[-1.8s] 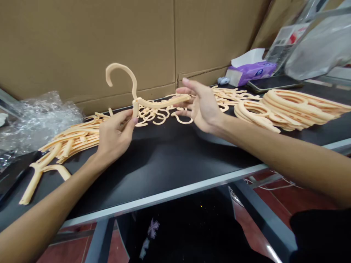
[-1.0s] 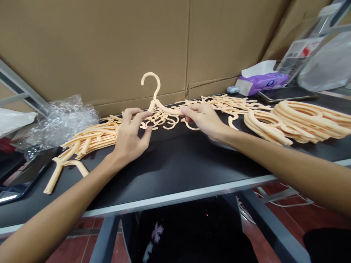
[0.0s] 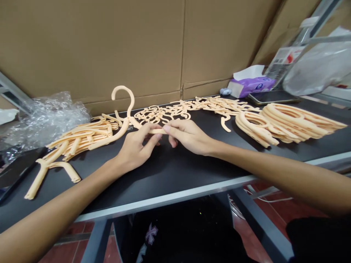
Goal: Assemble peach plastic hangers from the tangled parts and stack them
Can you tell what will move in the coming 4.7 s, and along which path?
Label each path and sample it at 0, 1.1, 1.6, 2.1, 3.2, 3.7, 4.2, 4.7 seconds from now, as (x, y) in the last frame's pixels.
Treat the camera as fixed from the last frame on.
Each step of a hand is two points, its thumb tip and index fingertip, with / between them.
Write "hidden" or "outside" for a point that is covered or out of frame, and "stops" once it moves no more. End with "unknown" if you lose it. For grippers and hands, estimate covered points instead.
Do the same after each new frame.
peach hanger arm extension: hidden hidden (187, 107) (177, 126) (175, 137) (177, 140) stops
left hand: (160, 136)/(161, 130) (161, 140)/(163, 136) (155, 134)/(155, 131) (155, 135)/(156, 133) (160, 139)/(160, 134) (160, 140)/(162, 139) stops
right hand: (162, 126)/(168, 142) (209, 102)/(210, 104) (193, 104)/(189, 106) (179, 121)/(179, 124) (177, 137)/(177, 142) (178, 139)/(179, 144) (178, 141)/(183, 147) (178, 139)/(180, 146)

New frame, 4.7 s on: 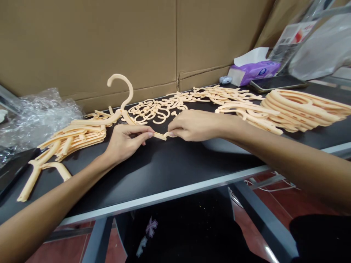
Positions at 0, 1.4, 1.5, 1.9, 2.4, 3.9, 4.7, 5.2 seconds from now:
peach folding hanger with hook: (122, 111) (104, 110) (104, 100) (128, 76) (122, 101) (96, 93) (112, 99) (124, 108)
peach hanger arm extension: (171, 134) (170, 113) (171, 109) (188, 94) (187, 100) (40, 93) (55, 92) (61, 94)
left hand: (154, 135)/(155, 135) (147, 124)/(147, 113) (146, 123)/(144, 105) (131, 112)/(127, 101) (128, 109)/(129, 112) (125, 105)/(88, 89) (134, 112)/(109, 98) (139, 117)/(127, 98)
right hand: (173, 133)/(176, 141) (168, 113)/(171, 120) (169, 109)/(172, 116) (182, 94)/(182, 100) (183, 102)/(182, 107) (156, 147)/(150, 145) (202, 90)/(208, 96) (214, 100)/(210, 97)

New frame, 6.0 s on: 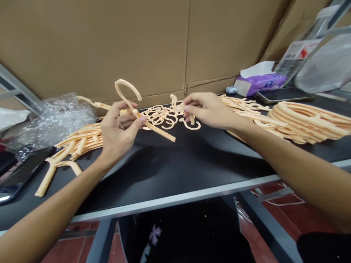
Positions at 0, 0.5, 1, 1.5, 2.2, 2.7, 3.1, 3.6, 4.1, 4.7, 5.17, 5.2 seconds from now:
peach folding hanger with hook: (134, 112) (138, 116) (139, 118) (140, 119) (139, 119) (140, 120) (139, 120) (139, 119) (140, 120) (141, 118) (140, 126) (139, 125)
peach hanger arm extension: (86, 100) (78, 108) (77, 106) (78, 112) (81, 114) (80, 112) (77, 106) (75, 103) (70, 92) (88, 99) (74, 112) (73, 112)
peach hanger arm extension: (179, 107) (174, 132) (180, 137) (181, 138) (181, 138) (180, 138) (180, 138) (180, 139) (182, 134) (181, 137) stops
left hand: (150, 118)/(136, 108) (152, 121)/(139, 113) (152, 123)/(141, 115) (152, 125)/(141, 116) (154, 125)/(141, 117) (154, 124)/(142, 117) (152, 125)/(142, 116) (151, 124)/(141, 116) (151, 124)/(143, 117) (157, 126)/(143, 117) (161, 132)/(142, 123) (160, 132)/(142, 123)
right hand: (183, 109)/(181, 111) (176, 133)/(177, 136) (178, 137)/(187, 141) (178, 137)/(190, 141) (180, 138)/(189, 142) (180, 139)/(191, 141) (178, 138)/(190, 139) (181, 140)/(190, 141) (182, 134)/(191, 138) (178, 137)/(191, 140) (181, 139)/(193, 142) (181, 139)/(193, 141)

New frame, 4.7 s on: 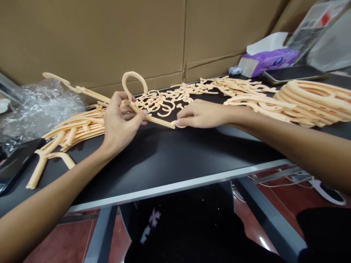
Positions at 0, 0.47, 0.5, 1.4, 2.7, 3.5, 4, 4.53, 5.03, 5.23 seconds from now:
peach folding hanger with hook: (132, 104) (131, 113) (131, 113) (130, 115) (127, 113) (100, 97) (101, 97) (102, 99) (132, 109) (135, 110)
peach hanger arm extension: (63, 80) (48, 97) (46, 97) (38, 95) (40, 93) (15, 114) (37, 125) (30, 130) (42, 113) (57, 112)
peach hanger arm extension: (178, 124) (180, 125) (180, 125) (177, 126) (175, 126) (177, 105) (180, 92) (190, 83) (165, 112) (169, 121)
left hand: (150, 113)/(134, 104) (155, 119)/(133, 110) (154, 119)/(133, 110) (153, 122)/(130, 112) (152, 120)/(129, 110) (135, 100)/(102, 94) (134, 101)/(107, 91) (136, 101)/(108, 94) (160, 119)/(139, 98) (163, 120)/(143, 98)
right hand: (175, 125)/(188, 128) (177, 126)/(190, 129) (178, 126)/(191, 129) (176, 126)/(184, 131) (175, 126)/(183, 131) (175, 109)/(177, 112) (175, 99)/(180, 102) (173, 92)/(174, 106) (162, 119)/(156, 110) (161, 126)/(155, 126)

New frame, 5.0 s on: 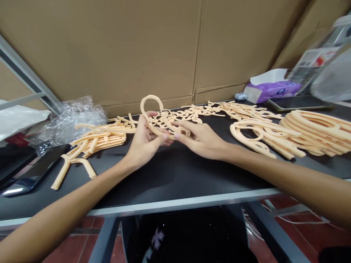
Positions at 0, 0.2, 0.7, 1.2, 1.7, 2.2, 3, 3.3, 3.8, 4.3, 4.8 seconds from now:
peach folding hanger with hook: (150, 125) (152, 126) (171, 92) (165, 113) (165, 112) (170, 103) (160, 149) (160, 154) (165, 153) (170, 153) (179, 148)
peach hanger arm extension: (88, 126) (97, 125) (120, 100) (96, 85) (121, 96) (140, 114) (154, 118) (163, 131) (169, 143) hidden hidden
peach hanger arm extension: (177, 129) (181, 137) (195, 113) (190, 125) (190, 123) (192, 118) (188, 146) (185, 152) (184, 151) hidden hidden
left hand: (174, 136)/(157, 117) (177, 137)/(161, 117) (163, 127)/(150, 107) (142, 107)/(133, 104) (131, 105)/(128, 105) (143, 115)/(138, 114) (161, 129)/(155, 122) (166, 137)/(165, 134) (171, 152)/(171, 140) (171, 156)/(175, 148) (172, 149)/(176, 142)
right hand: (174, 135)/(169, 127) (173, 141)/(167, 141) (189, 116)/(187, 119) (186, 127)/(185, 132) (188, 124)/(187, 130) (191, 119)/(190, 122) (182, 153)/(179, 151) (175, 161)/(174, 154) (178, 159)/(181, 150) (177, 163)/(176, 151) (186, 157)/(186, 144)

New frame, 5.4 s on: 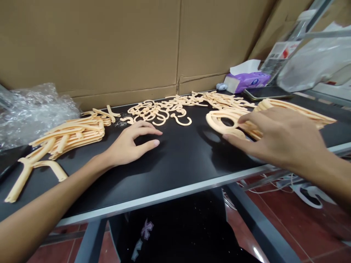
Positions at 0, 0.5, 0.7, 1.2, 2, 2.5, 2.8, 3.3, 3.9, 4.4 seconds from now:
peach folding hanger with hook: (228, 124) (207, 143) stops
folded peach plastic hanger: (231, 122) (231, 122) (231, 122) (232, 121) (231, 118) (229, 118) (226, 121) (225, 122) (143, 113) (149, 128)
left hand: (160, 142)/(162, 137) (161, 145)/(162, 139) (161, 146)/(162, 140) (160, 146)/(162, 140) (161, 146)/(162, 142) (162, 148)/(163, 142) (162, 148)/(163, 143) (161, 148)/(163, 142) (151, 116)/(159, 125) (161, 136)/(156, 142)
right hand: (226, 134)/(238, 128) (227, 130)/(235, 118) (233, 135)/(241, 110) (230, 133)/(239, 117) (235, 130)/(235, 114) (232, 131)/(229, 118) (229, 134)/(224, 123) (226, 132)/(230, 130) (159, 135)/(154, 120) (162, 129)/(166, 111)

